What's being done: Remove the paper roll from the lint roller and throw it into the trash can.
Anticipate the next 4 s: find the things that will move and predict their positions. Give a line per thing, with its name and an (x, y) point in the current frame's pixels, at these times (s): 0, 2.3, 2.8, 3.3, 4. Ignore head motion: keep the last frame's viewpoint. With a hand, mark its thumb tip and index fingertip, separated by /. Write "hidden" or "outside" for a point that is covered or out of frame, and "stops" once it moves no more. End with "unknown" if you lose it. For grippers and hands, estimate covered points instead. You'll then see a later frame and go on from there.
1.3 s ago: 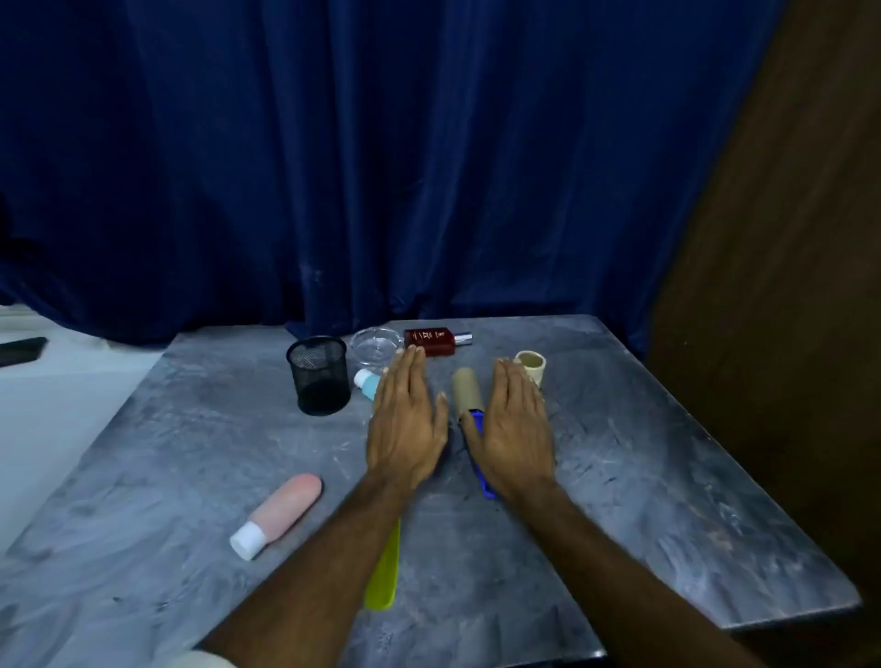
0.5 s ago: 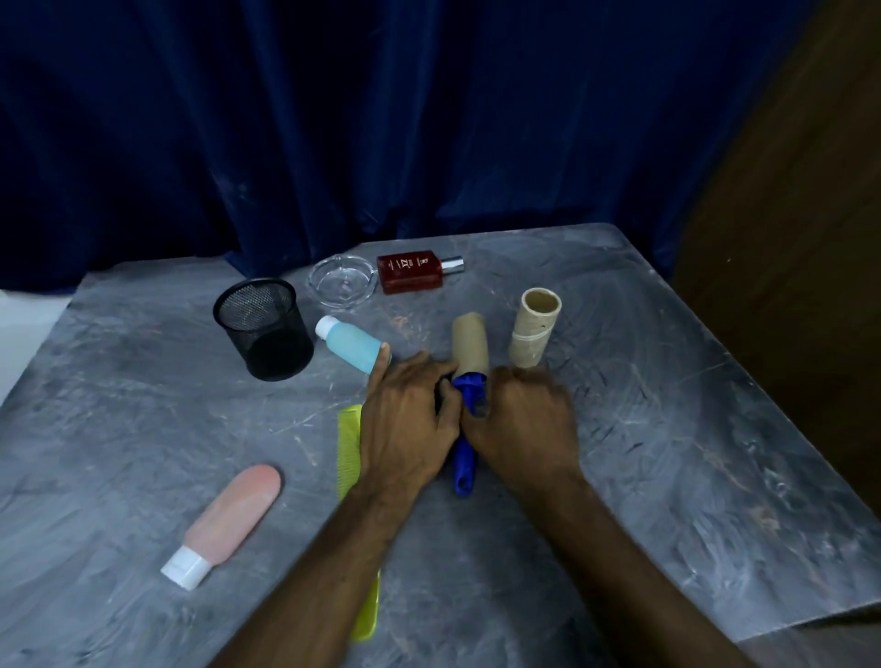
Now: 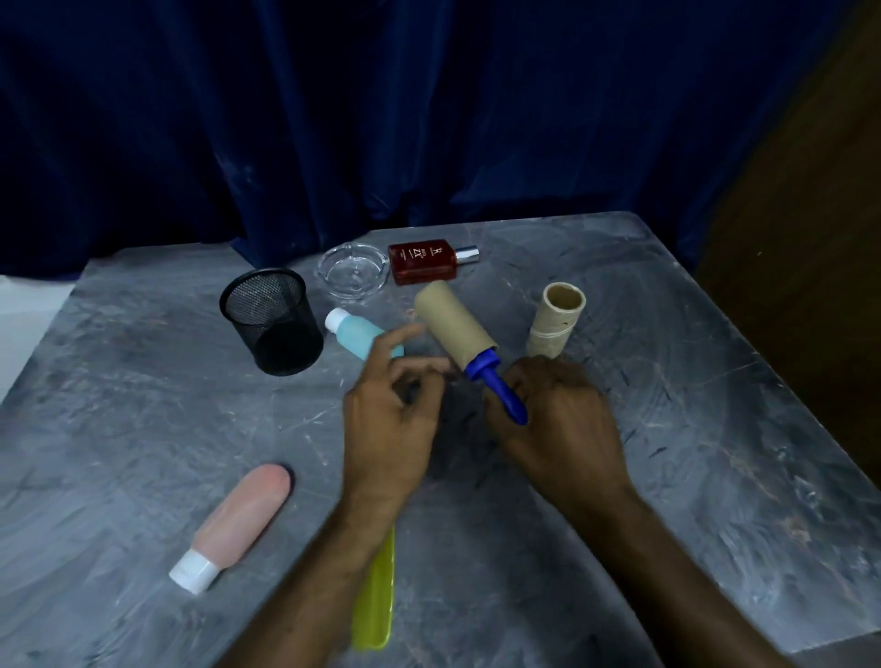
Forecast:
blue lint roller: (491, 377) hidden hidden hidden outside
plain brown paper roll: (454, 324) hidden hidden hidden outside

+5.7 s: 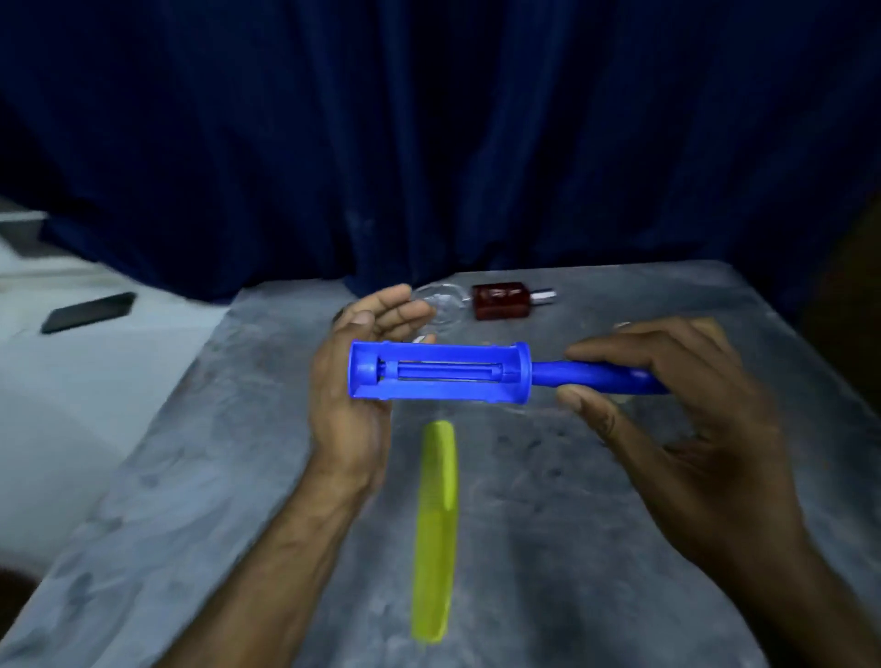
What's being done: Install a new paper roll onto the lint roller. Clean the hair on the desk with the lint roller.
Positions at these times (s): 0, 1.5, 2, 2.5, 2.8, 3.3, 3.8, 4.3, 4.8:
blue lint roller: (545, 373) hidden hidden (720, 310) (716, 299) (725, 295) (638, 359) (577, 405) (576, 408)
beige paper roll with white stripe: hidden hidden hidden (537, 321) (543, 313) (583, 316) (573, 338) (540, 380) (552, 376)

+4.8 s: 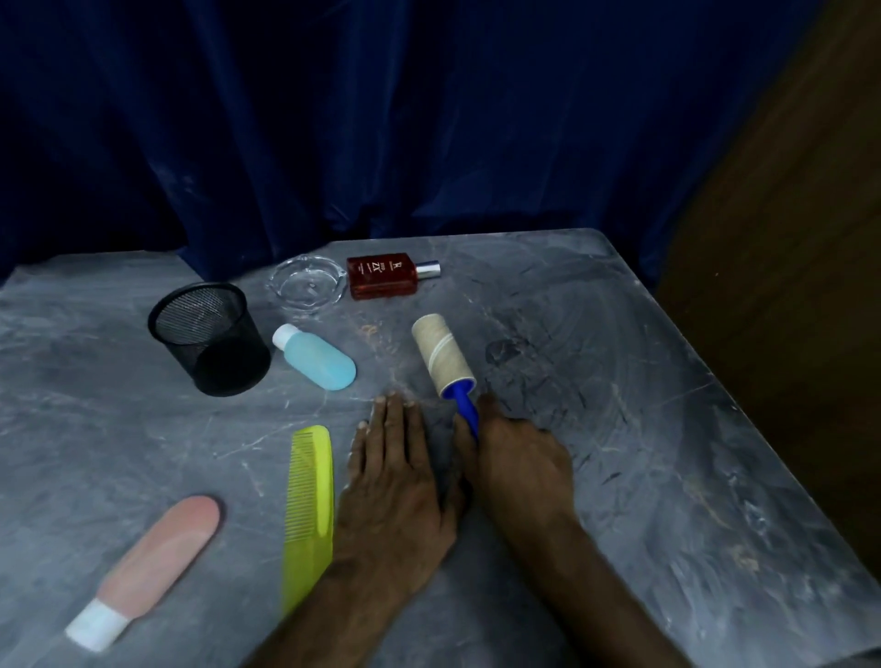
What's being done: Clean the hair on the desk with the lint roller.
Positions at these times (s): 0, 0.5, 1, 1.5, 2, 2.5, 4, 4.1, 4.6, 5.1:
blue lint roller: (463, 399) (568, 380) (651, 381) (618, 378) (489, 398) (465, 404) (546, 377) (515, 381) (443, 398) (563, 372)
beige paper roll with white stripe: (443, 354) (553, 337) (636, 339) (603, 337) (471, 353) (444, 358) (530, 334) (499, 337) (421, 355) (549, 330)
right hand: (456, 413)/(479, 397) (564, 385)/(580, 381) (640, 391)/(653, 390) (610, 394)/(624, 381) (485, 409)/(500, 392) (461, 414)/(475, 395) (540, 387)/(555, 379) (510, 392)/(525, 383) (436, 407)/(455, 393) (556, 377)/(570, 377)

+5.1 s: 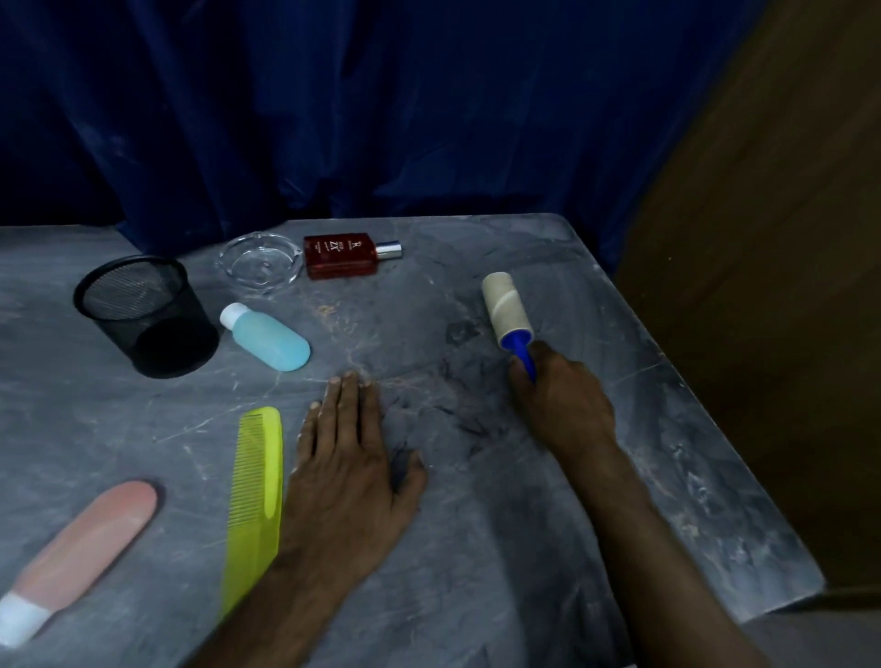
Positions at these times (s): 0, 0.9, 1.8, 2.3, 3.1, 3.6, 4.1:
blue lint roller: (520, 350) (615, 353) (413, 370) (461, 356) (649, 355) (495, 348) (387, 372)
beige paper roll with white stripe: (507, 309) (604, 313) (393, 327) (443, 314) (641, 317) (481, 305) (364, 327)
right hand: (513, 354)/(528, 355) (602, 363)/(612, 368) (408, 385)/(426, 369) (457, 364)/(472, 361) (637, 359)/(654, 378) (489, 357)/(505, 353) (377, 382)/(400, 367)

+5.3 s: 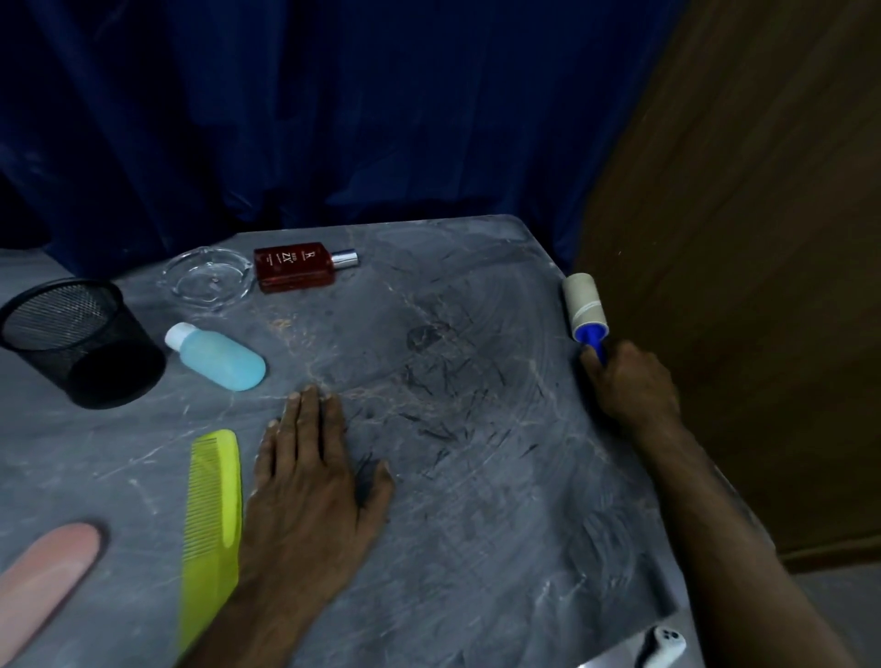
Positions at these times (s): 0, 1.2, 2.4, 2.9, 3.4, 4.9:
blue lint roller: (593, 342) (339, 369) (587, 335) (440, 340) (335, 365) (557, 330)
beige paper roll with white stripe: (585, 306) (335, 327) (583, 302) (436, 300) (335, 324) (554, 295)
right hand: (582, 347)/(600, 360) (342, 377)/(364, 363) (579, 345)/(599, 360) (443, 356)/(462, 352) (344, 387)/(367, 368) (553, 351)/(565, 362)

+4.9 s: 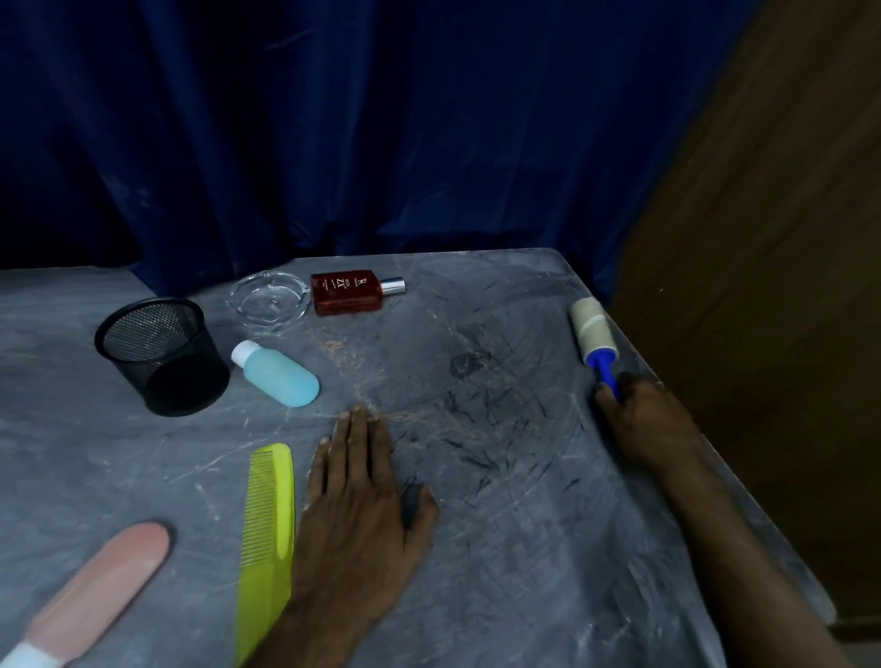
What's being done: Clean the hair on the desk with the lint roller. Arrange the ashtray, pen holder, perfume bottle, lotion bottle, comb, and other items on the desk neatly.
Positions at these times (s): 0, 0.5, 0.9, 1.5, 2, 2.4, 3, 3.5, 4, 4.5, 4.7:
blue lint roller: (604, 366) (470, 371) (424, 378) (425, 380) (416, 382) (387, 408) stops
beige paper roll with white stripe: (593, 329) (460, 329) (416, 336) (422, 336) (416, 337) (419, 326) stops
clear glass ashtray: (268, 300) (268, 300) (268, 300) (268, 300) (268, 300) (268, 300) (268, 300) (268, 300) (268, 282) (207, 196) (121, 185)
left hand: (425, 482)/(376, 412) (426, 481)/(376, 407) (425, 491)/(377, 423) (425, 488)/(376, 419) (426, 484)/(377, 410) (402, 464)/(363, 382) (257, 263)/(254, 243) (233, 293)/(230, 267) (218, 273)/(219, 263) (175, 175)/(131, 175) (85, 155)/(35, 174)
right hand: (595, 386)/(606, 397) (471, 389)/(490, 390) (429, 397)/(449, 394) (428, 397)/(454, 405) (420, 396)/(457, 413) (406, 356)/(446, 368) (315, 270)/(321, 279) (287, 275)/(294, 258) (298, 255)/(296, 243) (251, 158)/(255, 164) (171, 144)/(187, 158)

